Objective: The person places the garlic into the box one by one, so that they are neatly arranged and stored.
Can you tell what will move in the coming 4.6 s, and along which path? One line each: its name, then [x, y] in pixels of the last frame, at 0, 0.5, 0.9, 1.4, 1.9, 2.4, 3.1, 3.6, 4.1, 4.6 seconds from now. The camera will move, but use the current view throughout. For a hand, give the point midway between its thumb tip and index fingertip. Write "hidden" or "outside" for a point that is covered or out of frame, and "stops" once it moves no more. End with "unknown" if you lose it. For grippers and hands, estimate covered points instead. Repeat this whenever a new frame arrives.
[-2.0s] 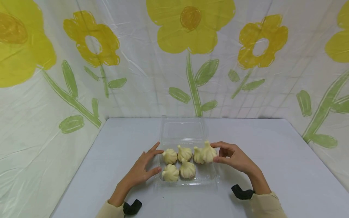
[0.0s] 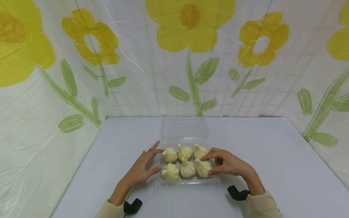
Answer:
right hand: [202, 168] [201, 169] [202, 167] [210, 147] [211, 136] [205, 132] [202, 128] [203, 124] [205, 122] [207, 126]

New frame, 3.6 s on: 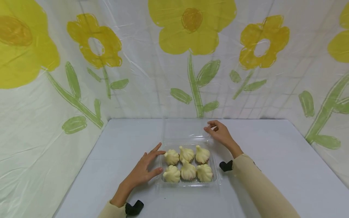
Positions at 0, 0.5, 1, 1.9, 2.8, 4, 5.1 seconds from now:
clear plastic clamshell box: [189, 164] [189, 165] [188, 165] [188, 164] [188, 164] [188, 154] [188, 144]
left hand: [162, 161] [161, 161] [162, 161] [162, 161] [155, 153] [160, 154] [162, 154]
right hand: [204, 126] [206, 124] [208, 128] [214, 145] [216, 154] [211, 153] [212, 152]

